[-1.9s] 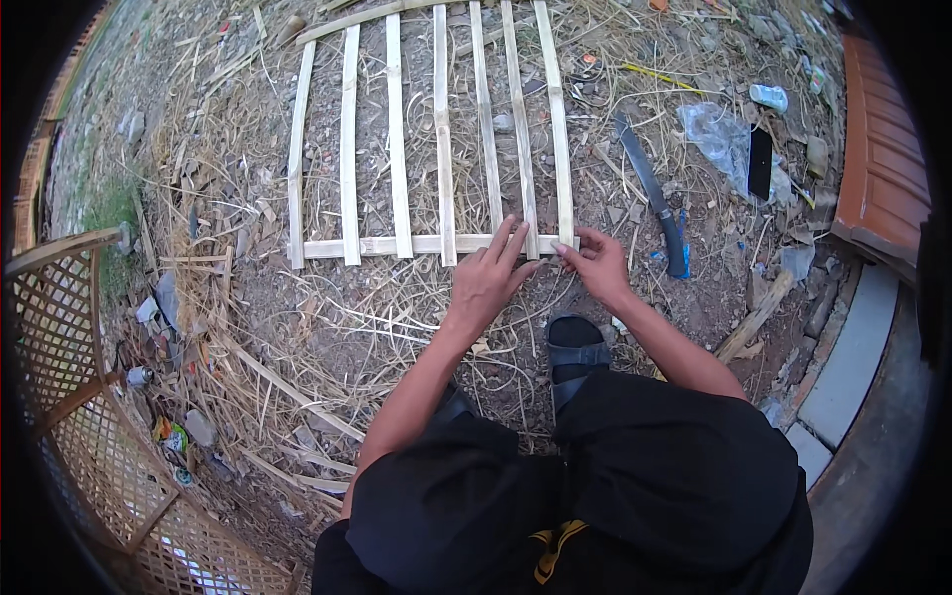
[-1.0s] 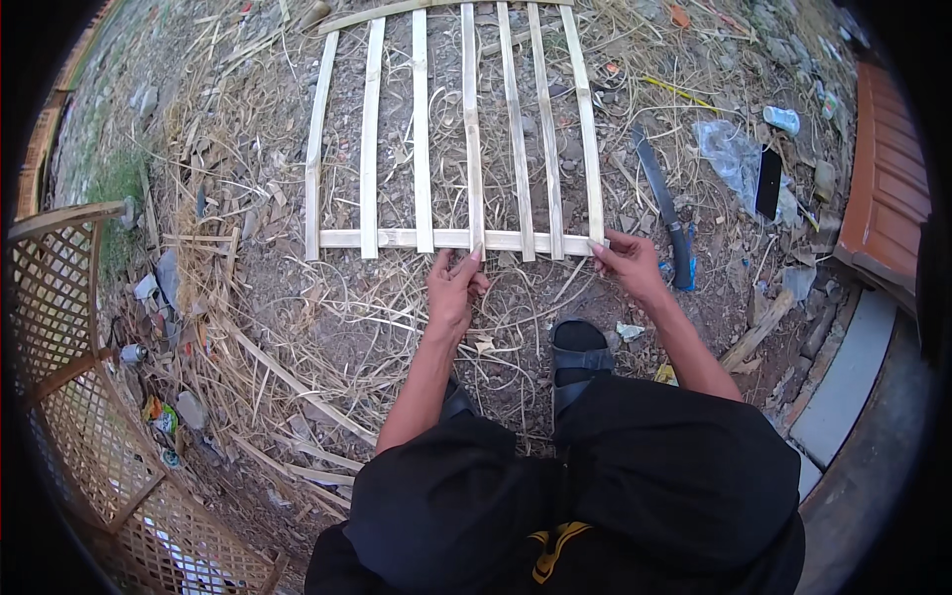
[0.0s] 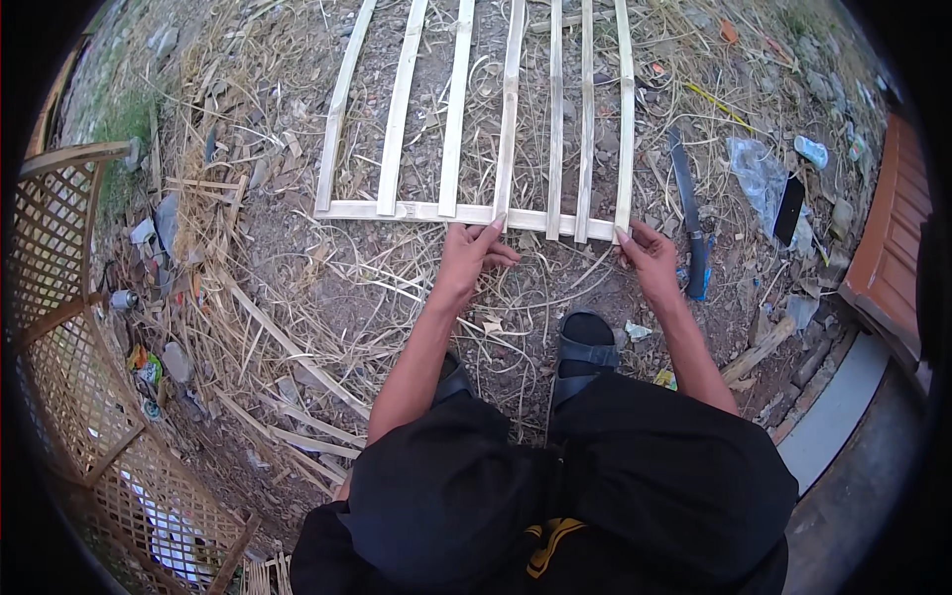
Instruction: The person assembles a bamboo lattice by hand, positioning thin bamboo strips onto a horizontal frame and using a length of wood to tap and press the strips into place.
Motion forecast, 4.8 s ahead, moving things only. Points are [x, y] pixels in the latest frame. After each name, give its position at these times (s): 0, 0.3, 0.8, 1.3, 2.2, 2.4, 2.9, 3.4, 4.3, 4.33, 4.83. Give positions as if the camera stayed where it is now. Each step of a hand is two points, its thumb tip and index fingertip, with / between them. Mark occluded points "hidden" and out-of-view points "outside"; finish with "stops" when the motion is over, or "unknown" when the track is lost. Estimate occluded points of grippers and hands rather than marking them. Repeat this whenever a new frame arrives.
bamboo lattice frame: [510, 92] [507, 90] [517, 90] [525, 94] [532, 94] [527, 97] stops
left hand: [498, 218]/[503, 226] [498, 219]/[499, 229] [512, 226]/[505, 230] [525, 231]/[522, 242] [349, 214]/[354, 222] [349, 215]/[353, 224] [376, 215]/[359, 207] [537, 227]/[540, 187] [532, 223]/[550, 190] [533, 224]/[553, 194] [535, 227]/[565, 207]
right hand: [618, 236]/[618, 219] [619, 235]/[618, 220] [634, 234]/[636, 217] [644, 232]/[646, 215] [649, 231]/[651, 214] [647, 231]/[650, 214] [644, 233]/[648, 216] [639, 233]/[644, 215] [575, 247]/[575, 228] [574, 247]/[574, 228] [595, 248]/[597, 234]

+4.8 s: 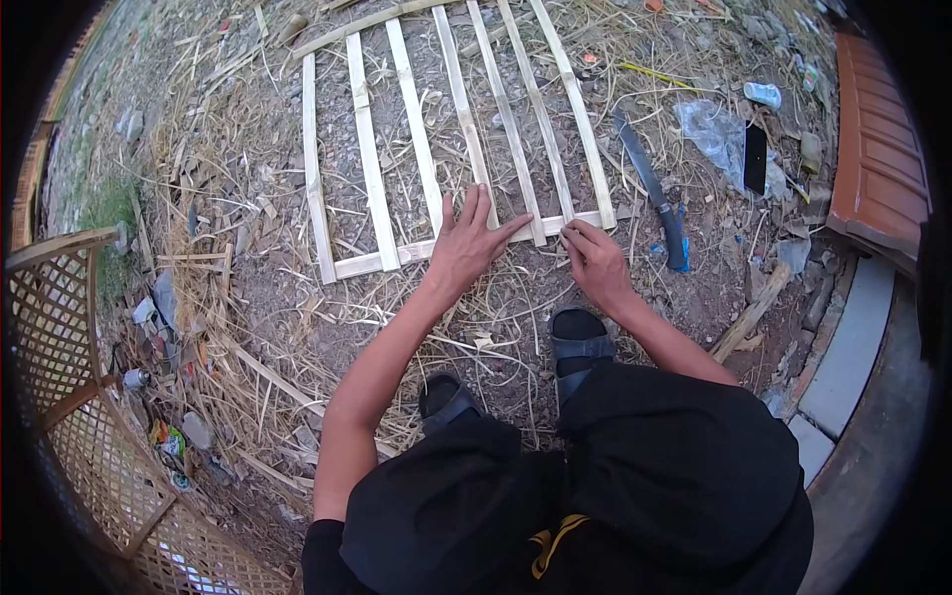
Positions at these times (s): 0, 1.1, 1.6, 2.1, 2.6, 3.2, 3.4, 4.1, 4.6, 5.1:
left hand: [507, 239]/[530, 214] [496, 240]/[502, 197] [483, 251]/[496, 205] [458, 234]/[431, 189] [454, 231]/[383, 205] unknown
right hand: [567, 245]/[566, 232] [524, 278]/[507, 237] stops

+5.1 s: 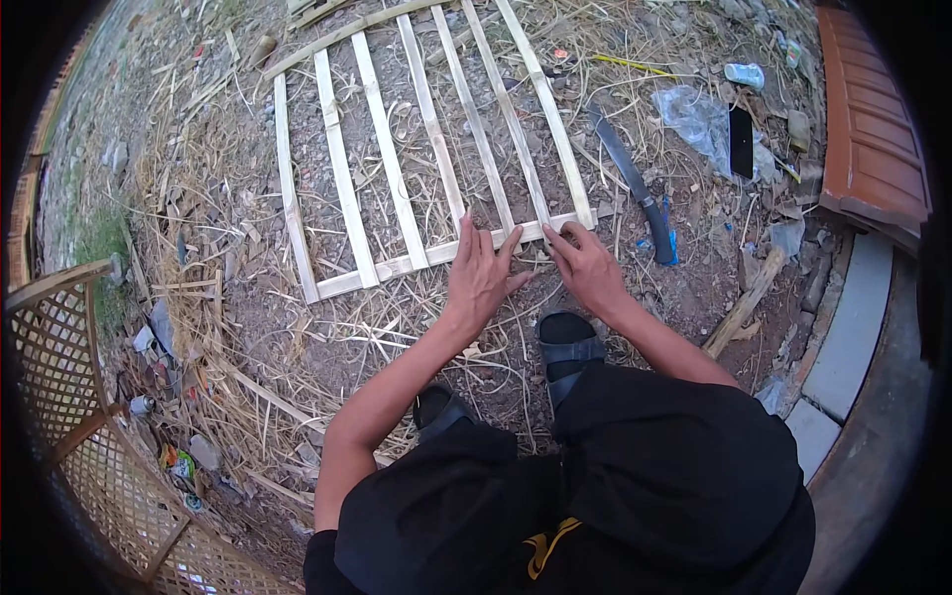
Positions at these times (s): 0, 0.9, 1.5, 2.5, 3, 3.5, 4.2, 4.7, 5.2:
small nail: hidden hidden hidden hidden hidden [718, 140] [639, 190] [581, 216] hidden
left hand: [526, 275]/[519, 225] [514, 272]/[513, 223] [550, 276]/[576, 238] unknown
right hand: [554, 255]/[548, 226] [580, 264]/[583, 229] [570, 239]/[576, 231] [712, 126]/[717, 126] [713, 147]/[716, 143] [715, 138]/[723, 143] [652, 192]/[649, 182] [593, 225]/[585, 219] [594, 230]/[589, 221]

